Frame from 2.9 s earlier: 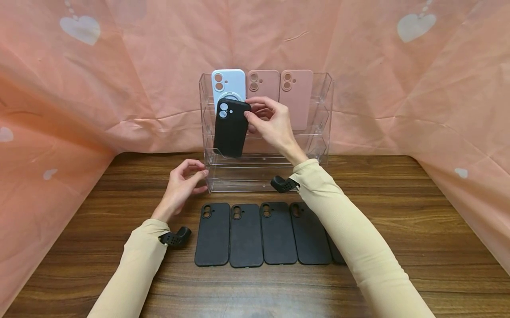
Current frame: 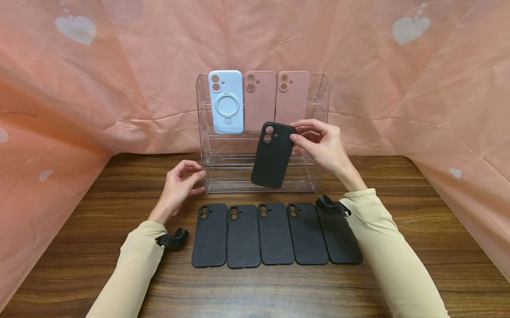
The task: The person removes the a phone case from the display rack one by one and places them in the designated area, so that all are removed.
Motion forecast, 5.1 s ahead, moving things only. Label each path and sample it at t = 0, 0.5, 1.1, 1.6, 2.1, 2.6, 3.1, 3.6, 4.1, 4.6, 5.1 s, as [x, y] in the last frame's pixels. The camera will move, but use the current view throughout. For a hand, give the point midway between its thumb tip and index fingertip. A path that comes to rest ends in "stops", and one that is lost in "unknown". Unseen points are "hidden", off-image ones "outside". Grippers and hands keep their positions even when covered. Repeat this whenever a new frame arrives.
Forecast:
black phone case: [273, 155] [283, 164] [299, 173] [310, 180] [324, 184] [341, 190] [353, 197] [366, 206] [374, 215] [373, 224] [372, 228]
right hand: [295, 132] [305, 140] [321, 150] [330, 154] [343, 157] [359, 163] [372, 169] [383, 179] [388, 188] [383, 195] [380, 200]

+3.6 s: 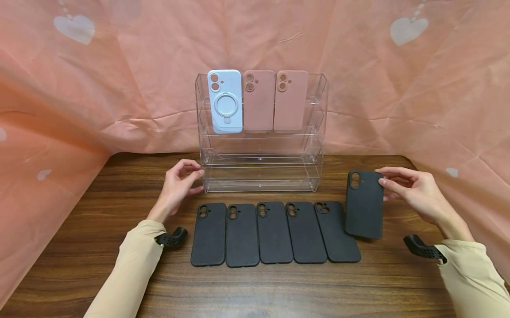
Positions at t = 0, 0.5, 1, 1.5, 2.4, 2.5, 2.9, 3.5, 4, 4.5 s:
black phone case: [364, 205] [372, 214] [371, 223] [370, 227] [368, 230] stops
right hand: [381, 178] [386, 187] [381, 194] [378, 199] [373, 202] [373, 202] [373, 202] [378, 188] [381, 160] [372, 144]

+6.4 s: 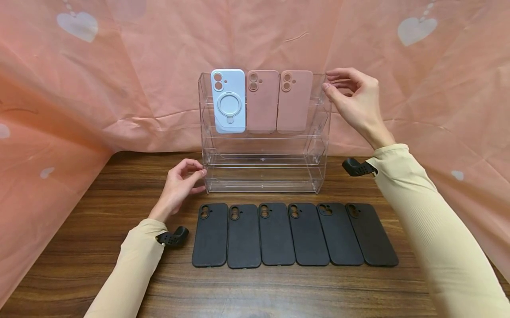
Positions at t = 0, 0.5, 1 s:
right hand: [329, 80] [317, 74] [313, 72]

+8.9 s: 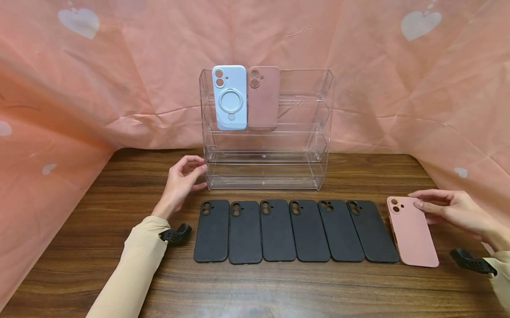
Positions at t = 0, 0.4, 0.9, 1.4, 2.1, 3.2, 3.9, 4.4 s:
left hand: [210, 163] [210, 164] [210, 163] [210, 164] [210, 164] [202, 117] [218, 88] [222, 91]
right hand: [416, 201] [407, 203] [405, 206] [406, 199] [384, 176] [340, 161] [336, 162] [333, 161]

